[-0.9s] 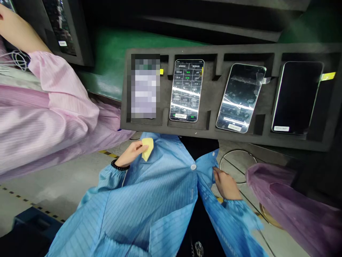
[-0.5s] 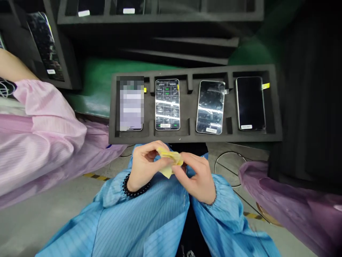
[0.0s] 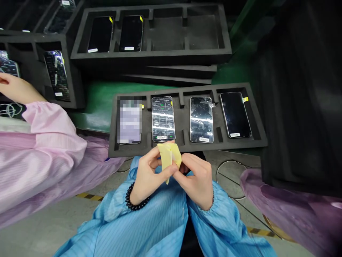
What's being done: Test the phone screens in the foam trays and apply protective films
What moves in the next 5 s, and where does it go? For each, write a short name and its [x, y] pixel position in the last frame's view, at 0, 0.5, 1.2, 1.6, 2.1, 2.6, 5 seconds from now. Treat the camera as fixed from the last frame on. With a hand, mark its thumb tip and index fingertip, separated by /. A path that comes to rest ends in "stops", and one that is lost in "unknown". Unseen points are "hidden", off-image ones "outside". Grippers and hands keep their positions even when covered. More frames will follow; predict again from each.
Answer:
yellow sticker backing sheet: [169, 157] [169, 160] [172, 152] [173, 159] [175, 161] [171, 159] hidden
small white sticker: hidden hidden hidden hidden [172, 155] [168, 155] [250, 130]
left hand: [178, 164]/[173, 143] [167, 164]/[165, 143] [164, 152]/[167, 142] [171, 162]/[170, 150] [172, 157]/[166, 159] [169, 152]/[165, 154] unknown
right hand: [173, 161]/[181, 175] [178, 161]/[181, 158] [180, 158]/[177, 150] [181, 157]/[179, 147] [181, 155]/[181, 153] [176, 154]/[177, 155] [213, 149]/[243, 134]

